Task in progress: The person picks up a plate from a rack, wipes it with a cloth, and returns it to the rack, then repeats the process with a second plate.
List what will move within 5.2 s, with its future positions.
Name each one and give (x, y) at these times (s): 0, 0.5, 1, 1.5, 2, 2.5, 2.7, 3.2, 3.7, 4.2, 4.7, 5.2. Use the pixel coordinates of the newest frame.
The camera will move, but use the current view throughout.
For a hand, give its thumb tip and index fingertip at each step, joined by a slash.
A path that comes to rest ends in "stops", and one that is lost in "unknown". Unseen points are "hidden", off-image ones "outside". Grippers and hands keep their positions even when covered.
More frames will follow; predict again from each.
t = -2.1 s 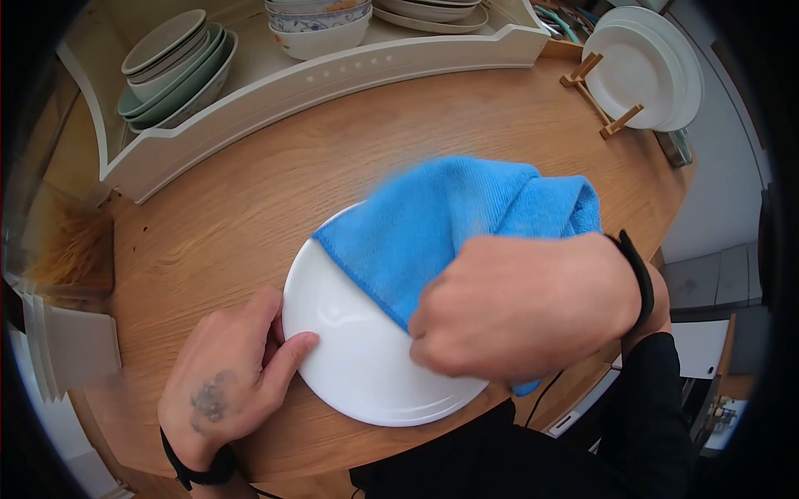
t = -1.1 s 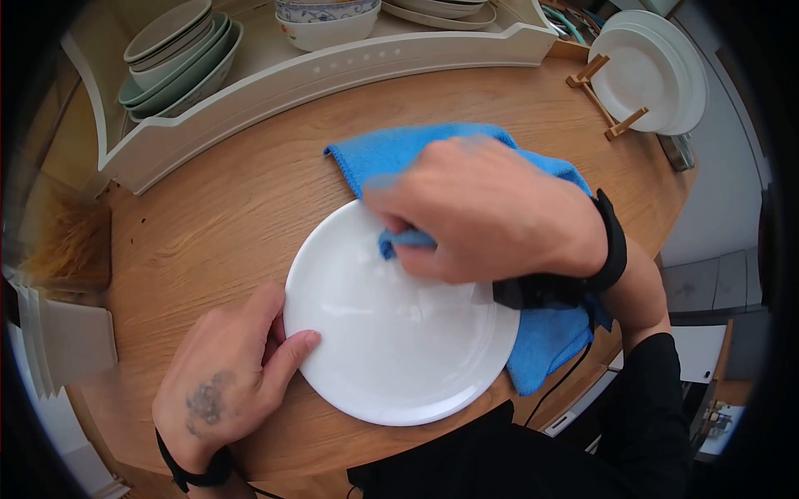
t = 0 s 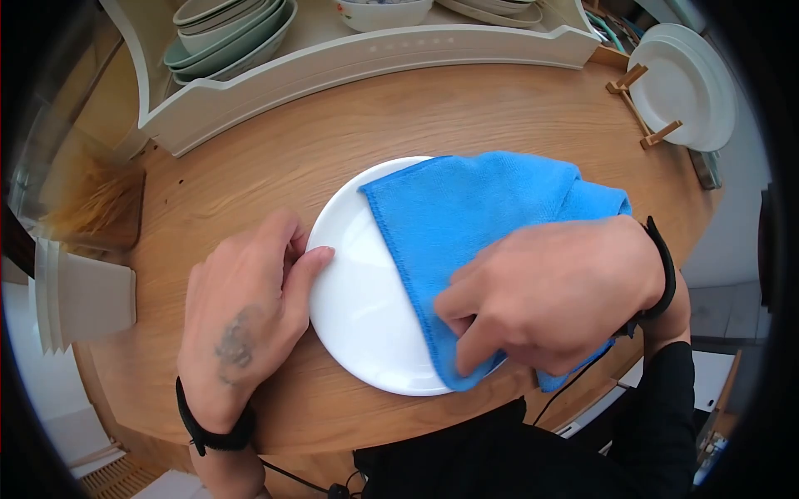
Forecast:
white round plate: (419, 274) (417, 279) (428, 259) (421, 245) (415, 236) (390, 263) (397, 247) (397, 240) (386, 224) (399, 235) stops
blue microfiber cloth: (489, 235) (487, 234) (529, 209) (544, 192) (537, 184) (497, 213) (507, 192) (532, 177) (491, 199) (487, 201) (495, 211) (489, 214)
left hand: (320, 250)/(292, 259) (320, 244)/(288, 259) (329, 246)/(301, 258) (318, 235)/(283, 240) (336, 274)/(280, 207) (316, 251)/(278, 217) (345, 286)/(284, 203) (369, 309)/(285, 188) (328, 257)/(237, 159) (361, 297)/(296, 171) (334, 274)/(244, 149) (350, 297)/(280, 196)
right hand: (519, 365)/(464, 363) (468, 365)/(413, 363) (535, 238)/(515, 253) (481, 181)/(462, 181) (466, 173)/(445, 169) (456, 334)/(436, 324) (451, 283)/(430, 273) (451, 168)/(437, 155) (462, 332)/(408, 316) (475, 330)/(414, 322) (492, 345)/(429, 342) (461, 331)/(405, 319)

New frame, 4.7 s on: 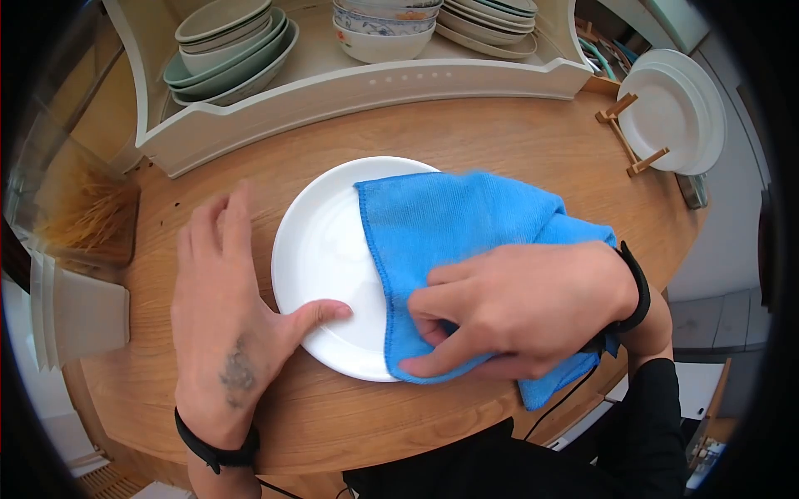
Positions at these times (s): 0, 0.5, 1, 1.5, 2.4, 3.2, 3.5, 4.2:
white round plate: (382, 269) (387, 270) (384, 275) (391, 287) (414, 309) stops
blue microfiber cloth: (483, 252) (477, 254) (510, 240) (501, 242) (502, 231) (519, 238) (525, 234) (512, 239)
left hand: (329, 307)/(245, 184) (345, 330)/(279, 232) (336, 332)/(277, 220) (318, 328)/(284, 240) (364, 349)/(322, 245) (368, 350)/(322, 246) stops
right hand: (478, 375)/(420, 373) (450, 362)/(397, 352) (500, 254)/(488, 255) (469, 322)/(437, 314) (443, 280)/(418, 260) (501, 233)/(486, 224) (504, 219)/(498, 213) (471, 270)/(450, 265)

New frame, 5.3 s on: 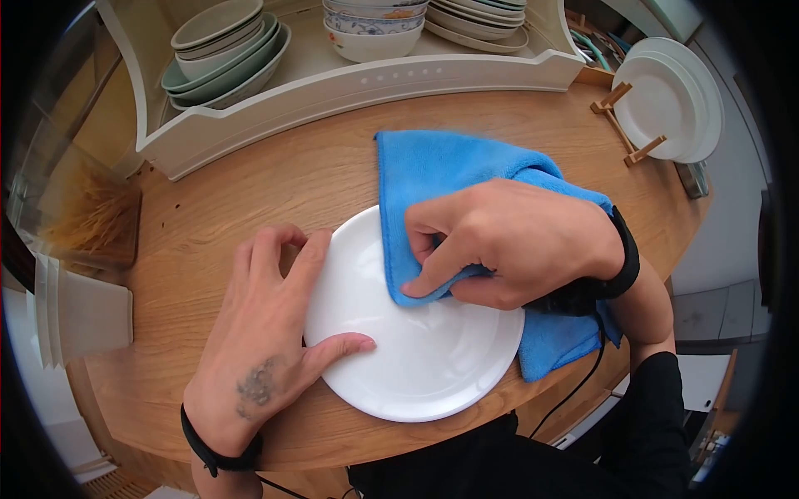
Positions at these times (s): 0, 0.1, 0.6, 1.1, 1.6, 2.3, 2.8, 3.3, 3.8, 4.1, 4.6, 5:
blue microfiber cloth: (494, 231) (498, 232) (497, 220) (504, 219) (507, 222) (510, 223) (515, 220) (516, 222) (485, 243) (496, 232) (496, 236) (493, 241)
right hand: (460, 287)/(428, 284) (463, 287)/(438, 289) (421, 235)/(391, 220) (435, 222)/(420, 213) (434, 231)/(420, 222) (450, 231)/(447, 213) (434, 204)/(439, 188) (441, 223)/(432, 213) (438, 313)/(406, 290) (436, 263)/(423, 245) (451, 271)/(447, 253) (455, 306)/(450, 286)

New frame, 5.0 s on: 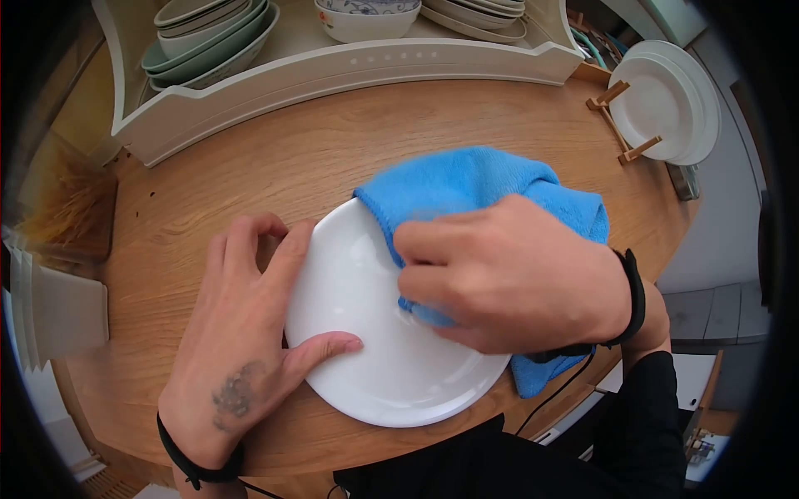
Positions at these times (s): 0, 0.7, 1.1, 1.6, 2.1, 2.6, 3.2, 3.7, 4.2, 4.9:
right hand: (447, 305)/(443, 283) (449, 296)/(443, 271) (447, 295)/(440, 270) (422, 291)/(420, 275) (423, 272)/(402, 255) (463, 342)/(422, 329) (444, 317)/(415, 303) (451, 288)/(390, 269) (435, 300)/(400, 275) (438, 281)/(392, 259)

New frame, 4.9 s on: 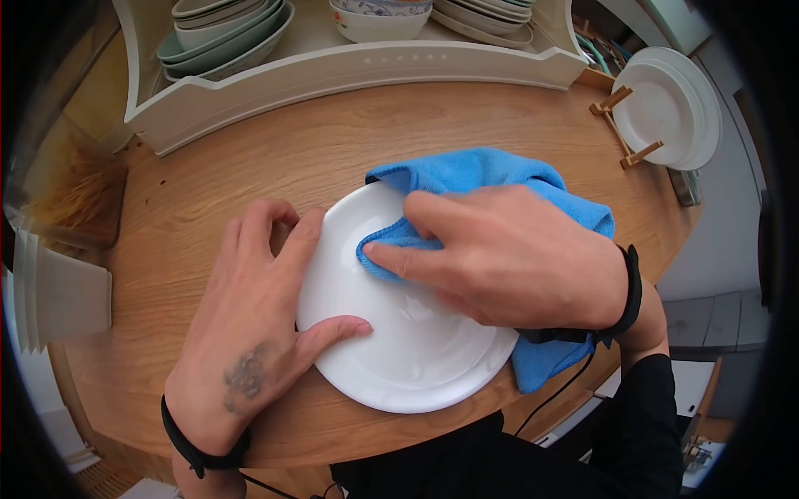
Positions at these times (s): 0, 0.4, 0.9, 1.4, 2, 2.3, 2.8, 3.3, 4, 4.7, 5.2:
blue microfiber cloth: (498, 233) (495, 232) (498, 232) (493, 239) (495, 240) (495, 237) (500, 234) (512, 225) (517, 225) (524, 238) (531, 234)
right hand: (445, 273)/(401, 250) (448, 269)/(393, 247) (457, 268)/(404, 242) (484, 308)/(431, 302) (483, 303)/(425, 292) (465, 288)/(415, 274) (466, 274)/(424, 261) (480, 253)/(433, 219) (471, 241)/(432, 207) (474, 208)/(445, 198) (500, 198)/(456, 193)

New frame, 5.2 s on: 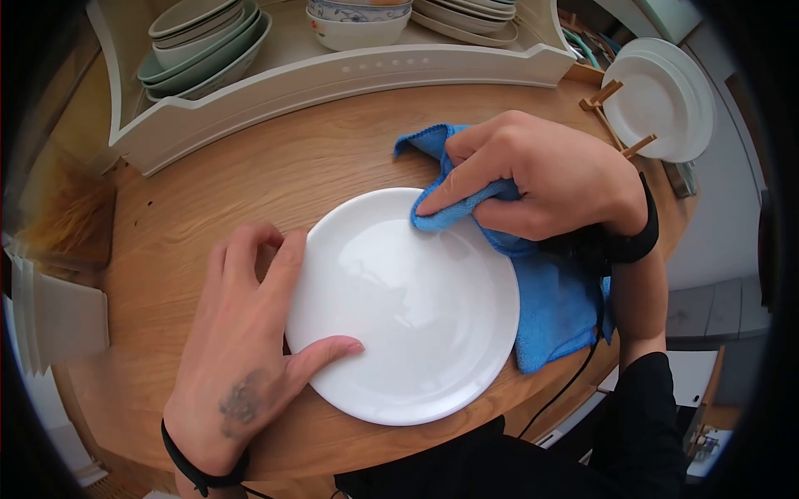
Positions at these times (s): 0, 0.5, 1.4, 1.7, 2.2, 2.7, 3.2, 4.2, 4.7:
blue microfiber cloth: (517, 243) (533, 247) (540, 227) (543, 229) stops
right hand: (483, 207)/(438, 204) (494, 222)/(467, 222) (520, 274)/(499, 256) (517, 256)/(500, 232) (516, 264)/(504, 241) (521, 280)/(501, 258) (534, 291)/(493, 266) (518, 275)/(480, 249) (527, 274)/(514, 265)

